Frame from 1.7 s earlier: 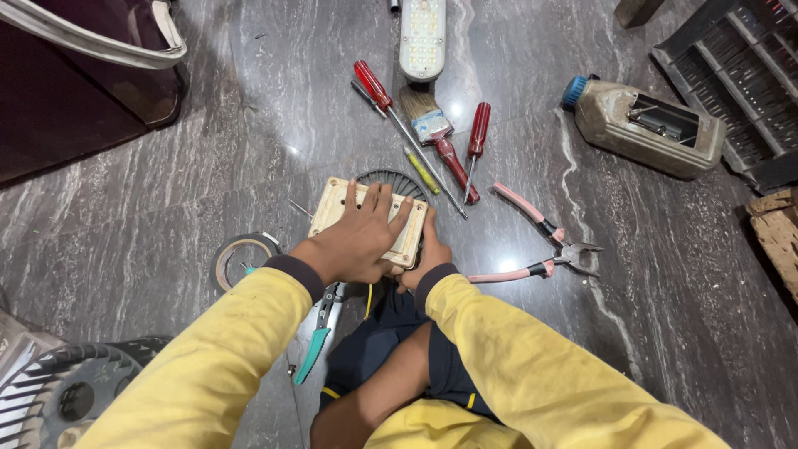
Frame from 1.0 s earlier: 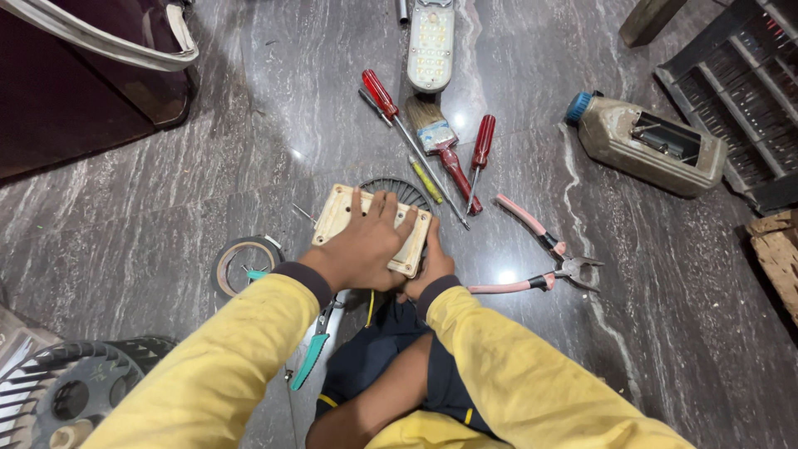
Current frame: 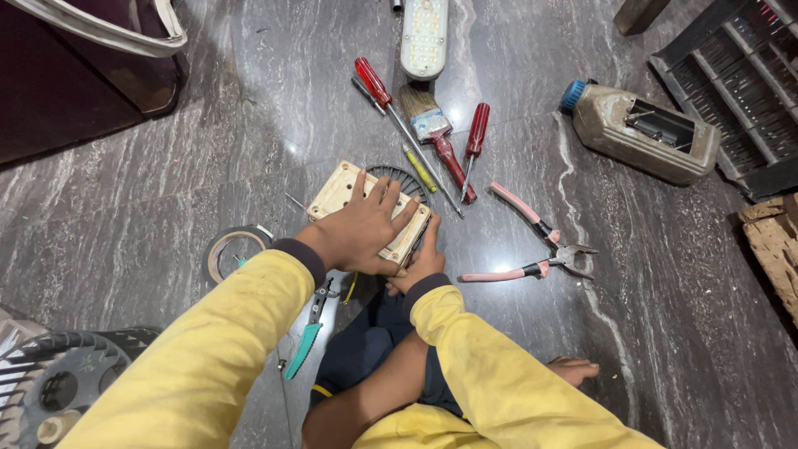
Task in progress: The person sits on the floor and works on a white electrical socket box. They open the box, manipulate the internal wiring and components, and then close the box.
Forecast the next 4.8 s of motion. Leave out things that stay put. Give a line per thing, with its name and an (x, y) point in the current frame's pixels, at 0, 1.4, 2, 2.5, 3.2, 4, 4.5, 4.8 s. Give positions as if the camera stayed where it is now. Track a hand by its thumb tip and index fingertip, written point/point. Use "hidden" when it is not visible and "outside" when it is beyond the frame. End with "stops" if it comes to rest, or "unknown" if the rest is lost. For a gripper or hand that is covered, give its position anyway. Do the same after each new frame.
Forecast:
white electrical socket box with yellow wires: (369, 216) (371, 212) (372, 213) (386, 209) (394, 206) (391, 212) (397, 209) (398, 212)
left hand: (396, 270)/(410, 197) (396, 268)/(419, 200) (369, 265)/(423, 206) (393, 263)/(430, 196) (421, 251)/(422, 185) (352, 186)/(343, 190) (357, 224)/(351, 192) (364, 253)/(365, 178)
right hand: (384, 264)/(441, 212) (386, 261)/(437, 213) (383, 265)/(443, 215) (443, 187)/(448, 196) (446, 171)/(435, 174) (441, 177)/(435, 183) (434, 152)/(426, 156) (432, 161)/(423, 166)

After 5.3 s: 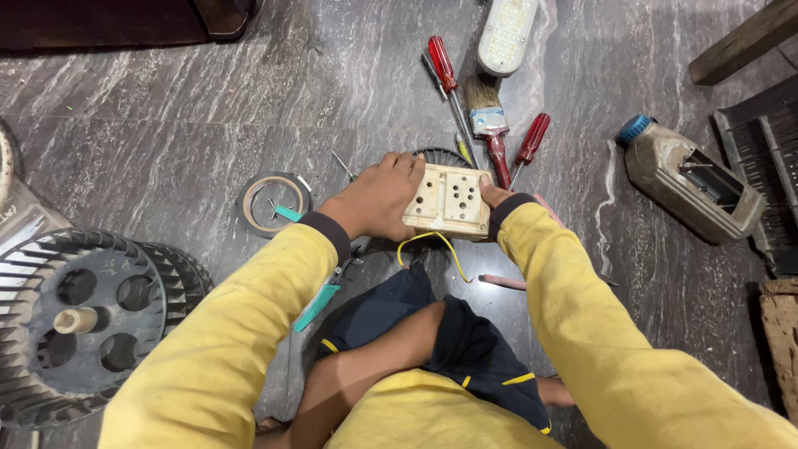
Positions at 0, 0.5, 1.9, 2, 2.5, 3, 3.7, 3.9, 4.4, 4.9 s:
left hand: (406, 230)/(415, 161) (412, 232)/(418, 160) (402, 227)/(426, 162) (403, 226)/(426, 163) (403, 222)/(427, 158) (410, 233)/(429, 164) (408, 230)/(433, 166) (409, 227)/(439, 161) stops
right hand: (477, 167)/(461, 178) (459, 214)/(471, 194) (450, 233)/(481, 183) (451, 233)/(482, 184) (455, 250)/(489, 184) (447, 236)/(484, 173) (442, 245)/(485, 184) (445, 244)/(483, 187) (444, 239)/(474, 190) (443, 238)/(481, 188)

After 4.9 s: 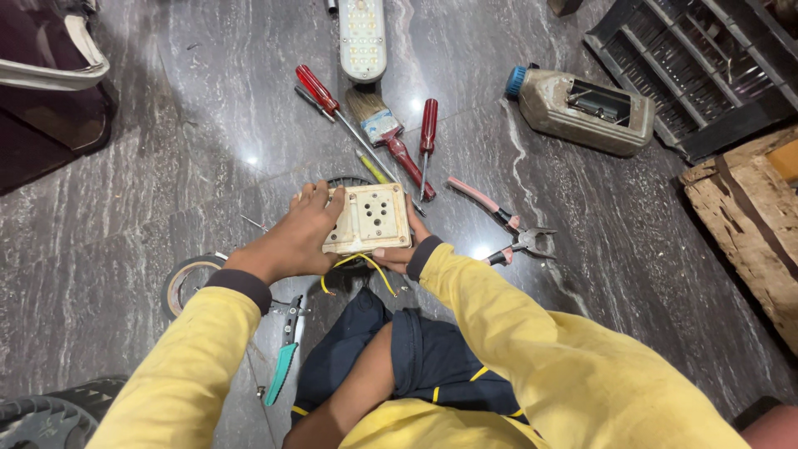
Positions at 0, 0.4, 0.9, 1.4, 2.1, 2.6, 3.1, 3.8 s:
left hand: (333, 258)/(339, 187) (338, 262)/(339, 187) (349, 260)/(341, 189) (352, 261)/(346, 188) (344, 262)/(351, 185) (347, 258)/(354, 184) (348, 261)/(353, 185) (351, 259)/(361, 181)
right hand: (378, 255)/(398, 192) (380, 255)/(399, 188) (378, 256)/(398, 191) (369, 248)/(407, 190) (376, 244)/(410, 197) (374, 238)/(410, 194) (370, 237)/(409, 189) (372, 239)/(415, 194)

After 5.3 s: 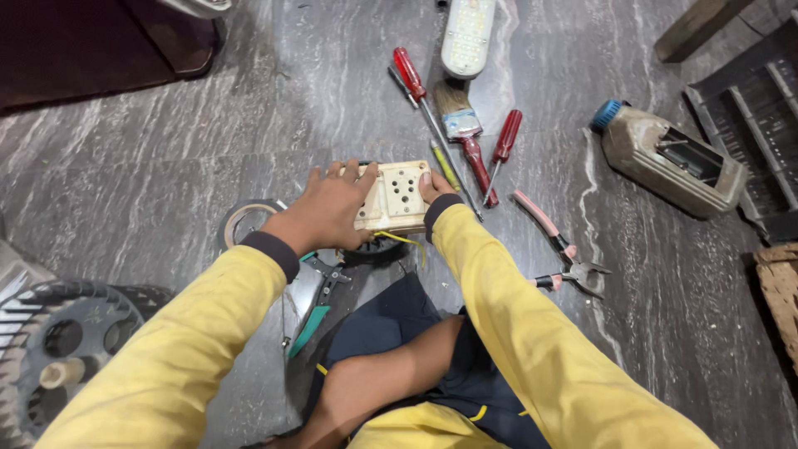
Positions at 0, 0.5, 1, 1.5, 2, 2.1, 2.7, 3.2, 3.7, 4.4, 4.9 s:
white electrical socket box with yellow wires: (384, 198) (380, 195) (382, 198) (375, 212) (369, 218) (368, 219) (372, 217) (372, 218) (375, 223) (382, 216) (384, 214)
small black blower wheel: (380, 212) (380, 212) (380, 212) (370, 235) (368, 226) (368, 224) (368, 224) (368, 224) (368, 222) stops
left hand: (366, 239)/(372, 164) (432, 233)/(400, 153) (422, 233)/(397, 162) (404, 252)/(396, 174) (397, 262)/(398, 182) (398, 266)/(399, 184) (408, 264)/(400, 188) (407, 265)/(399, 183) (407, 264)/(401, 193) (430, 241)/(399, 176) (378, 199)/(364, 186)
right hand: (414, 155)/(410, 148) (413, 159)/(413, 145) (432, 173)/(415, 180) (432, 217)/(396, 212) (408, 242)/(406, 208) (400, 243)/(405, 206) (411, 234)/(414, 203) (436, 223)/(407, 213) (413, 205)/(427, 187) (408, 160)/(400, 158) (409, 157)/(414, 165)

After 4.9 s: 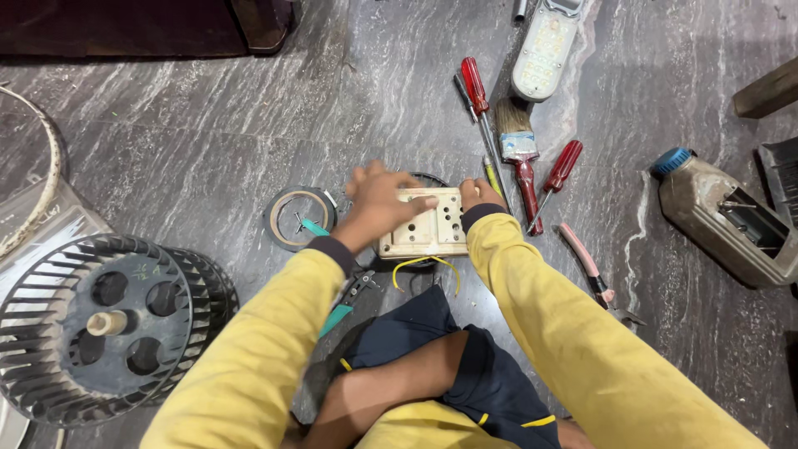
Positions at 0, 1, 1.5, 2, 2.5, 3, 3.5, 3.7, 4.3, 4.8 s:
white electrical socket box with yellow wires: (426, 223) (421, 223) (419, 222) (423, 221) (423, 221) (424, 218) (424, 219) (424, 214) (436, 182) (457, 207)
left hand: (426, 209)/(413, 192) (403, 272)/(383, 186) (395, 263)/(377, 199) (397, 262)/(380, 191) (386, 268)/(382, 184) (401, 260)/(381, 180) (418, 249)/(409, 152) (435, 256)/(436, 170) (452, 170)/(413, 138) (476, 196)/(428, 176)
right hand: (463, 171)/(464, 178) (457, 173)/(460, 177) (457, 172)/(460, 176) (459, 170)/(462, 175) (465, 174)/(477, 180) (463, 168)/(476, 179) (476, 242)/(450, 238) (474, 231)/(441, 232) (508, 234)/(464, 212) (496, 243)/(463, 217)

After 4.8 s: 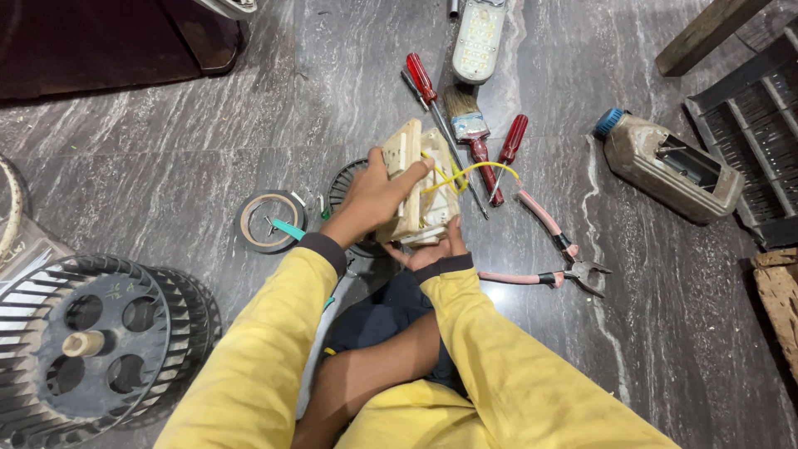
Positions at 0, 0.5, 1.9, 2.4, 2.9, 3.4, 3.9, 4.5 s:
white electrical socket box with yellow wires: (416, 185) (414, 189) (374, 190) (368, 186) (371, 191) (355, 174) (371, 189) (385, 194)
left hand: (427, 165)/(385, 159) (435, 204)/(396, 115) (383, 195)/(338, 122) (388, 168)/(313, 126) (375, 164)/(321, 140) (323, 132)/(323, 123) (360, 151)/(338, 127) (435, 202)/(394, 140)
right hand: (459, 213)/(426, 197) (468, 224)/(426, 210) (457, 220)/(429, 216) (427, 223)/(424, 205) (416, 225)/(420, 203) (424, 224)/(424, 206) (430, 224)/(421, 211) (426, 222)/(420, 199)

